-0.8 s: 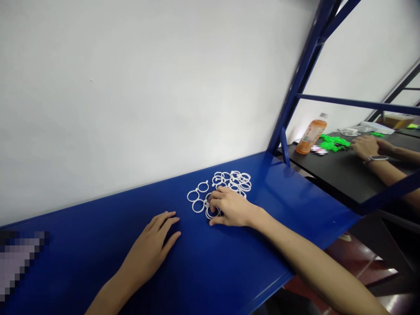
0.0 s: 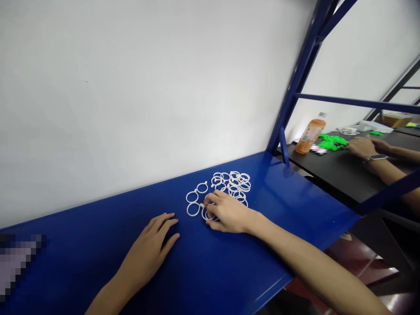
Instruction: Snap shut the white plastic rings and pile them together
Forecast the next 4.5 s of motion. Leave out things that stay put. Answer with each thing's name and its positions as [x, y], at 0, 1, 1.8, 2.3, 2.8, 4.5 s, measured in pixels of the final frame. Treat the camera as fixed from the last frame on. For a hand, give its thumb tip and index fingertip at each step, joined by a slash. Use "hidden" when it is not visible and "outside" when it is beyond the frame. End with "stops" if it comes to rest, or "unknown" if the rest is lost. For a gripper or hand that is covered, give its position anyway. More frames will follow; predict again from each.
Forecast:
white plastic ring: [209, 214] [201, 226] [195, 231] [189, 228] [187, 229] [133, 225]
white plastic ring: [193, 209] [193, 209] [193, 209] [199, 207] [188, 226] [133, 223]
left hand: [177, 234]/[179, 221] [179, 235]/[181, 220] [192, 239]/[193, 233] [188, 236]/[187, 227] [189, 236]/[188, 231] [143, 222]/[137, 221]
right hand: [207, 224]/[211, 220] [197, 246]/[203, 227] [198, 219]/[194, 214] [201, 215]/[202, 215] [192, 235]/[193, 234] [202, 206]/[201, 200]

